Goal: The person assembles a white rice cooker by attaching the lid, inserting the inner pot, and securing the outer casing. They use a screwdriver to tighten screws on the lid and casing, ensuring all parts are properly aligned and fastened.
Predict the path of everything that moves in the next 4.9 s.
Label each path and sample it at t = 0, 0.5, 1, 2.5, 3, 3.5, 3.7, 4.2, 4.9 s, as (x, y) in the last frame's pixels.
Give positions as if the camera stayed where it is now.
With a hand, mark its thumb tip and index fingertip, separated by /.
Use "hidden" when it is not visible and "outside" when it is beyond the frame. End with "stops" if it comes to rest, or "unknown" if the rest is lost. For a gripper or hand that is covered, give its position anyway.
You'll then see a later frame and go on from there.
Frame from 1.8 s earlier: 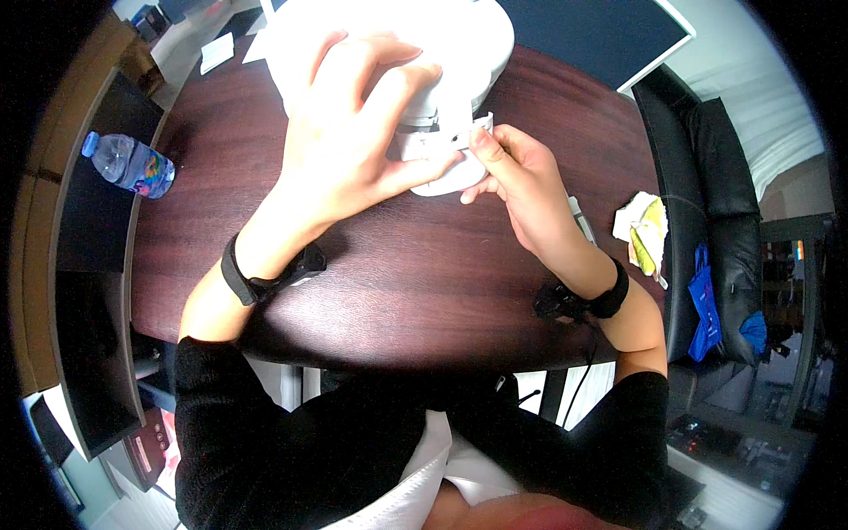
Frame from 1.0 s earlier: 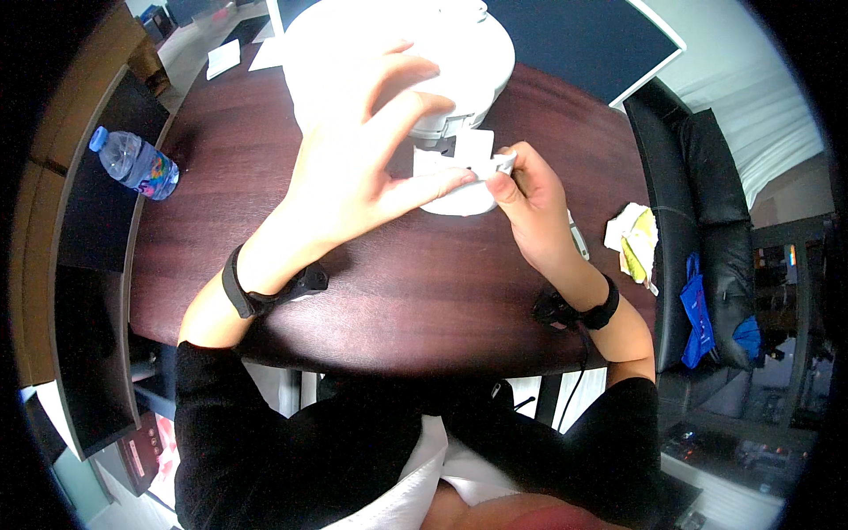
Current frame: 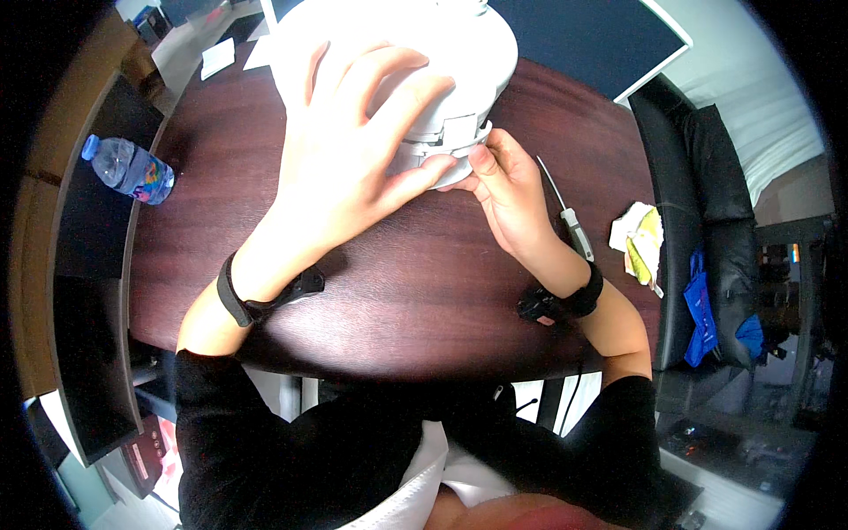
white rice cooker: (395, 77) (392, 83) (393, 85) (410, 95) (406, 87) (408, 76) (401, 77) (393, 77) (399, 87)
white plastic hinge cover: (448, 146) (447, 141) (443, 140) (427, 134) (431, 134) (430, 136) (436, 140) (444, 140) (440, 145)
left hand: (439, 159)/(446, 81) (433, 152)/(448, 67) (432, 147)/(452, 62) (424, 139)/(433, 57) (428, 140)/(449, 68) (429, 147)/(446, 68) (430, 145)/(452, 68) (434, 144)/(452, 39) (445, 139)/(452, 52)
right hand: (476, 140)/(455, 138) (454, 144)/(480, 143) (454, 142)/(459, 54) (441, 138)/(447, 57) (444, 132)/(450, 58) (444, 144)/(447, 56) (448, 145)/(449, 59) (451, 141)/(447, 47) (445, 148)/(451, 56)

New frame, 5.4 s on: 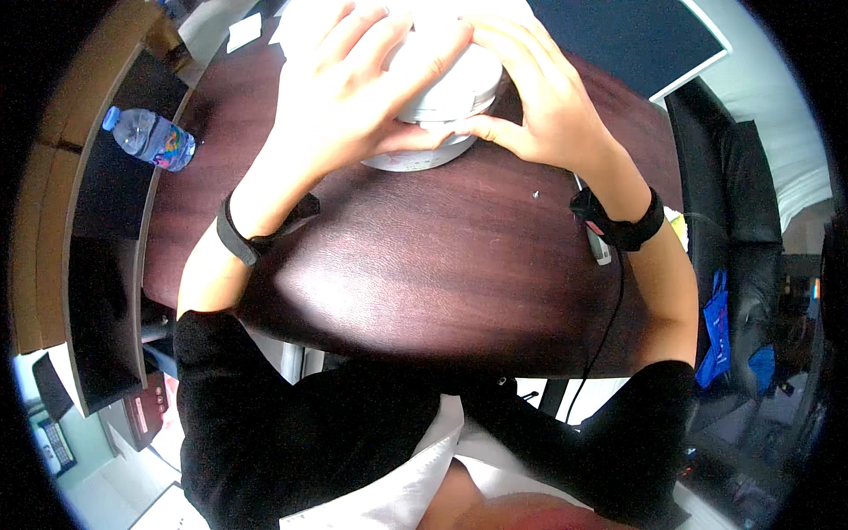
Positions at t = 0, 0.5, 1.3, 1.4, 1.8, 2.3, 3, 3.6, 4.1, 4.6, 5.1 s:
white rice cooker: (404, 64) (406, 71) (402, 51) (399, 52) (390, 52) (406, 51) (395, 55) (386, 57) (378, 55) (384, 72) (395, 54)
white plastic hinge cover: (437, 121) (440, 118) (454, 114) (450, 114) (454, 115) (468, 115) (466, 113) (465, 112) (473, 109) (467, 113) (463, 118)
left hand: (438, 114)/(464, 30) (442, 120)/(462, 32) (452, 119)/(415, 3) (455, 115)/outside (448, 118)/outside (452, 126)/(411, 25) (455, 124)/(415, 15) (454, 121)/(414, 15) (455, 118)/(433, 36) (452, 113)/(430, 32) (459, 124)/(434, 38)
right hand: (455, 126)/(469, 32) (459, 120)/(474, 52) outside outside outside outside outside outside outside outside (460, 108)/(472, 14)

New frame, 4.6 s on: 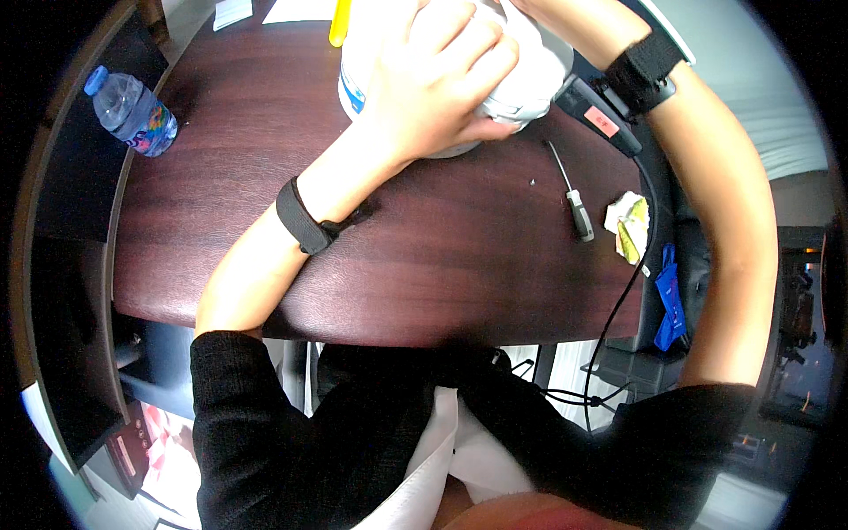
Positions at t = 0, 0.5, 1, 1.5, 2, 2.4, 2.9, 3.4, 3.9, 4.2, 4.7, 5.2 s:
white rice cooker: (450, 64) (460, 49) (466, 56) (475, 48) (481, 55) (480, 53) (472, 55) (473, 57) (473, 59) (472, 60) (472, 54) (473, 51)
white plastic hinge cover: (525, 113) (512, 116) (507, 113) (484, 114) (491, 112) (493, 110) (486, 110) (485, 106) (486, 105) (487, 105) (487, 107) (474, 100)
left hand: (503, 110)/(511, 41) (501, 120)/(503, 45) (500, 114)/(493, 37) (482, 115)/(489, 31) (485, 111)/(490, 34) (488, 114)/(490, 36) (484, 111)/(491, 35) (448, 110)/(500, 16) (450, 107)/(504, 30) (469, 107)/(514, 31) (473, 112)/(531, 47) (476, 109)/(530, 42)
right hand: outside (511, 107)/(531, 31) (500, 121)/(520, 39) (493, 121)/(531, 35) (496, 114)/(536, 39) (500, 112)/(542, 33) (497, 110)/(530, 37) (502, 107)/(533, 35) (498, 104)/(541, 31) (501, 107)/(536, 31) (499, 109)/(534, 41) (491, 104)/(521, 37)

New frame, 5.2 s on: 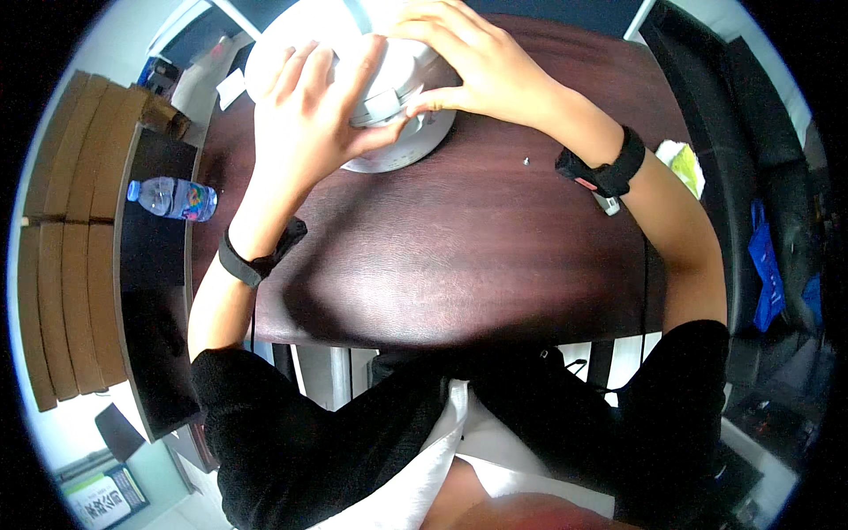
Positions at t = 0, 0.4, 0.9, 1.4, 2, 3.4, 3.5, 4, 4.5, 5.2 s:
white plastic hinge cover: (382, 114) (373, 115) (372, 118) (373, 114) (378, 116) (386, 115) (386, 114) (382, 110) (402, 108) (417, 94)
small metal screw: (526, 160) (526, 160) (526, 160) (526, 160) (526, 160) (526, 160) (526, 160) (526, 160) (529, 160) (435, 114)
left hand: (398, 118)/(388, 35) (392, 119)/(379, 36) (389, 122)/(377, 37) (389, 118)/(378, 37) (395, 125)/(387, 35) (401, 114)/(395, 39) (401, 111)/(395, 39) (398, 110)/(396, 36) (404, 108)/(402, 37) (411, 102)/(417, 24)
right hand: (410, 107)/(398, 30) (412, 116)/(392, 28) (404, 110)/(388, 32) (390, 111)/(383, 15) (399, 105)/(385, 17) (407, 111)/(393, 28) (406, 109)/(391, 27) (402, 106)/(384, 19) (524, 168)/(536, 155) (440, 117)/(430, 113)

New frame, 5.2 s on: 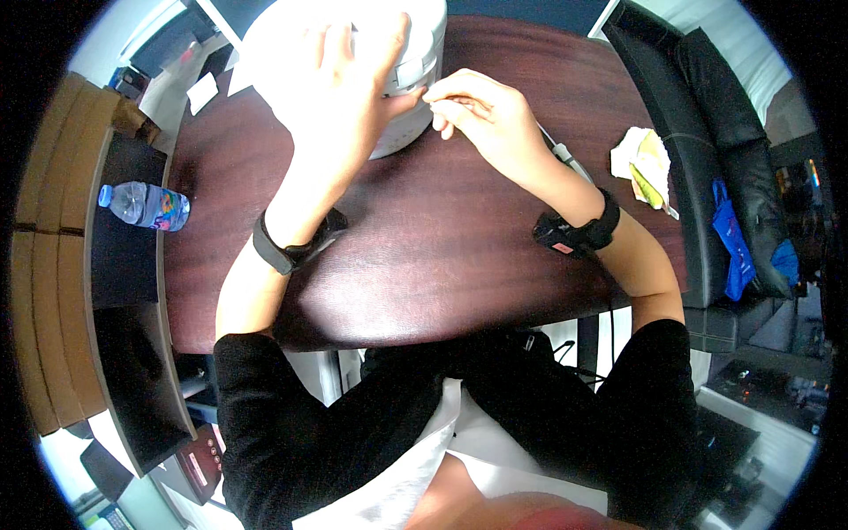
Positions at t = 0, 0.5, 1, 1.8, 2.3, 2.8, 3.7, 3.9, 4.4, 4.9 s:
small metal screw: (427, 102) (422, 82) stops
right hand: (432, 104)/(421, 101) (427, 89)/(418, 82) (427, 85)/(429, 79) (425, 85)/(434, 83) (430, 86)/(439, 82) (430, 86)/(439, 85) (430, 83)/(441, 86) (429, 85)/(438, 86) stops

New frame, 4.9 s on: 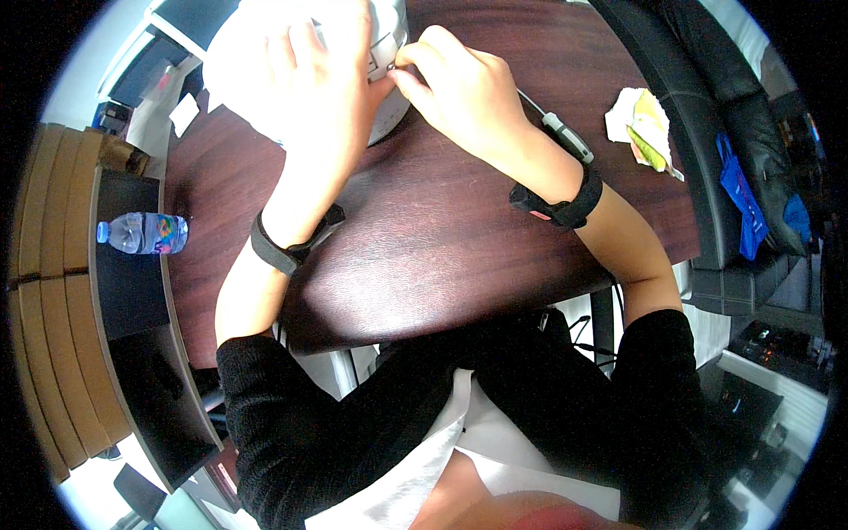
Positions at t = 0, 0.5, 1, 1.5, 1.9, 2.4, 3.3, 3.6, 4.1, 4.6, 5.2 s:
left hand: (368, 72)/outside (369, 67)/outside (370, 68)/outside (368, 69)/outside (369, 72)/outside (374, 64)/outside (374, 66)/outside (372, 68)/outside (367, 69)/outside (375, 66)/outside (389, 64)/outside
right hand: (393, 72)/(405, 65) (389, 73)/(401, 66) (387, 73)/(400, 69) (391, 74)/(401, 70) (393, 71)/(402, 64) (394, 73)/(405, 70) (390, 71)/(406, 71) (392, 72)/(407, 72) (390, 72)/(405, 73) (391, 69)/(406, 63) (396, 54)/outside

